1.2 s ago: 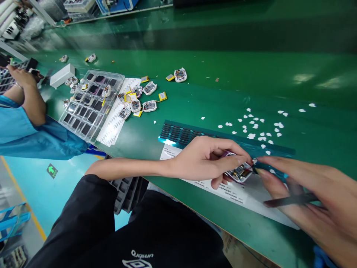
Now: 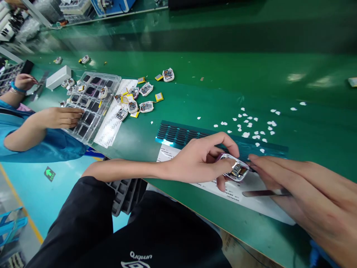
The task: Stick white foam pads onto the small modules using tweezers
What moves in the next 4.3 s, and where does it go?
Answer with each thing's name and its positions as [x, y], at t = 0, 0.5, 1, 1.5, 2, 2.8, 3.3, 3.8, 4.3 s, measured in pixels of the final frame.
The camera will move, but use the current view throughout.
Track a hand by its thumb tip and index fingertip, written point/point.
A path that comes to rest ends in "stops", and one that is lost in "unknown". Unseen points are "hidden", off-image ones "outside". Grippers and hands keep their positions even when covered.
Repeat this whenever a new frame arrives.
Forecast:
metal tweezers: [267, 193] [250, 198] [248, 205] [281, 215] [291, 186] [291, 176] [288, 169] [322, 167] [310, 172]
pink-cased module with battery: [235, 168] [231, 167] [231, 168] [234, 171] [234, 174] [239, 173] [239, 171] [232, 161] [233, 165]
white foam pad: hidden hidden hidden hidden hidden hidden hidden [254, 169] [234, 167]
left hand: [240, 166]/[233, 157] [236, 169]/[232, 162] [241, 169]/[230, 164] [237, 169]/[234, 171] [249, 183]/[246, 172] [241, 176]/[239, 172] [242, 175]/[240, 170] [236, 167]/[247, 160] [242, 179]/[250, 167]
right hand: [257, 194]/[253, 172] [248, 178]/[250, 160] [243, 175]/[251, 157] [257, 172]/[258, 154] [249, 172]/[248, 173] [267, 173]/[263, 193] [274, 171]/[266, 196] [322, 158]/[295, 173] [292, 161]/[272, 170]

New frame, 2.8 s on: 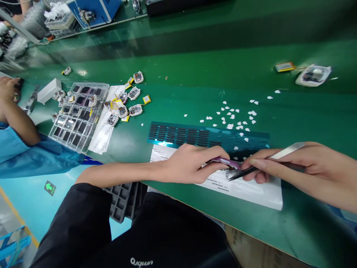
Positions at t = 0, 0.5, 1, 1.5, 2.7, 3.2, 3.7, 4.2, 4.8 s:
metal tweezers: [268, 160] [263, 154] [287, 148] [280, 153] [271, 150] [275, 151] [273, 142] [270, 142] [273, 159]
pink-cased module with battery: [226, 163] [226, 162] [216, 152] [217, 156] [218, 162] [219, 164] [206, 131] [219, 156] [218, 159]
white foam pad: hidden hidden [234, 157] [218, 158] hidden hidden hidden hidden hidden
left hand: [227, 166]/[227, 163] [228, 165]/[227, 161] [220, 158]/[229, 150] [226, 168]/[233, 157] [221, 173]/[235, 159] [216, 159]/[233, 159] [204, 131]/[214, 134] [215, 152]/[217, 151] [213, 153]/[217, 158]
right hand: [246, 160]/[248, 180] [250, 157]/[251, 182] [284, 139]/[269, 156] [264, 146]/[250, 157] [251, 144]/[236, 162] [250, 149]/[237, 165] [246, 144]/[238, 153] [243, 143]/[236, 151] [253, 156]/[239, 141]

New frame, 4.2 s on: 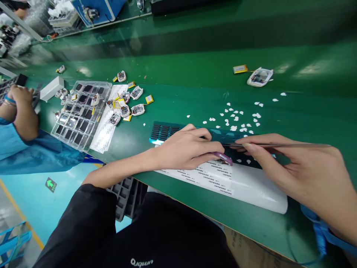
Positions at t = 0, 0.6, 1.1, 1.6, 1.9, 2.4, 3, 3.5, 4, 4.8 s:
metal tweezers: [276, 145] [279, 163] [275, 158] [277, 183] [253, 189] [247, 192] [257, 187] [259, 185] [259, 187] [251, 193]
pink-cased module with battery: [222, 158] [218, 161] [200, 114] [200, 123] [197, 125] [194, 127] [200, 126] [204, 123] [180, 87] [149, 72]
white-cased module with battery: [260, 77] [260, 77] [260, 77] [260, 77] [260, 77] [260, 77] [260, 77] [260, 77] [260, 77] [212, 75]
left hand: [219, 154]/[220, 153] [216, 155]/[220, 160] [200, 114]/[201, 119] [216, 128]/[196, 128] [212, 129]/[191, 130] [221, 130]/[192, 134] [214, 132]/[207, 119] [219, 133]/[209, 120] [183, 94]/[179, 83] [205, 77]/[211, 68]
right hand: [247, 146]/[240, 153] [257, 160]/[244, 144] [254, 163]/[244, 145] [261, 183]/[243, 159] [245, 181]/[226, 162] [242, 189]/[221, 164] [252, 212]/[249, 186] [242, 172]/[231, 155] [241, 164]/[238, 155] [234, 166]/[230, 166]

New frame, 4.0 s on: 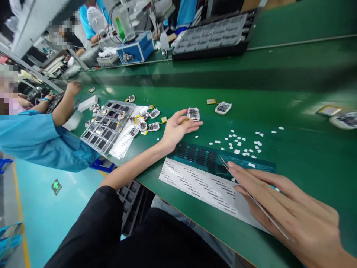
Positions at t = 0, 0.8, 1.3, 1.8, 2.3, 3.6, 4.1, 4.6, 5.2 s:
metal tweezers: [254, 198] [247, 202] [252, 199] [262, 201] [263, 205] [249, 203] [251, 205] [253, 207] [262, 212]
pink-cased module with battery: [193, 115] [154, 104] stops
white-cased module with battery: [223, 108] [219, 107] [218, 112] [233, 171] [229, 173] [220, 168] [221, 169] [220, 172] [225, 178]
left hand: [194, 119]/[192, 110] [214, 107]/[219, 101] [215, 108]/[212, 110] [240, 172]/[226, 162] [234, 177]/[240, 172] [223, 163]/[234, 169] [237, 172]/[234, 171] [230, 175]/[233, 176] [239, 181]/[236, 178]
right hand: [242, 181]/[233, 167] [235, 182]/[227, 174] [239, 182]/[227, 171] [247, 177]/[250, 170] [242, 176]/[240, 164] [237, 184]/[232, 170] unknown

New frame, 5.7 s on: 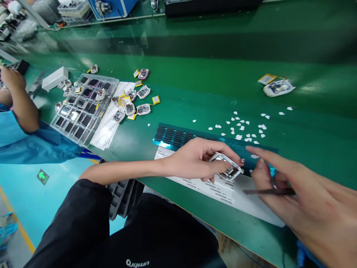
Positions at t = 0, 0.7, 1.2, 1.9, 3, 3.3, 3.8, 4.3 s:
metal tweezers: [270, 192] hidden hidden [274, 184] [280, 176] [264, 180] [282, 176] [303, 171]
white-cased module with battery: [227, 167] [224, 162] [226, 164] [228, 169] [231, 166] [230, 166] [230, 166] [237, 175]
left hand: [234, 166]/[239, 166] [221, 162]/[232, 159] [232, 165]/[232, 161] [232, 170]/[233, 167] [238, 169]/[232, 167] [236, 168]/[232, 165] [234, 167]/[234, 167] [239, 182]/[250, 175]

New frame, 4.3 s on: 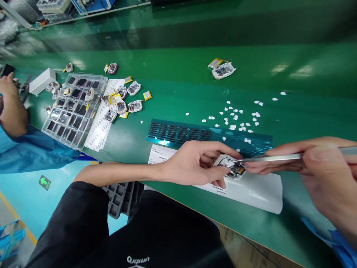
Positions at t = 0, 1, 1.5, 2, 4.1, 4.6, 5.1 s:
metal tweezers: [296, 156] [291, 153] [294, 154] [297, 141] hidden hidden [250, 194]
white-cased module with battery: [230, 166] [234, 171] [231, 170] [222, 136] [216, 123] [214, 126] [215, 129]
left hand: [233, 174]/[244, 165] [237, 186]/[249, 163] [240, 178]/[245, 165] [218, 137]/[225, 135] [222, 124]/[207, 124] [232, 126]/[200, 131] [232, 128]/[200, 134]
right hand: [294, 163]/[263, 165] [285, 142]/[256, 167] [282, 144]/[253, 167] [298, 136]/[262, 138] unknown

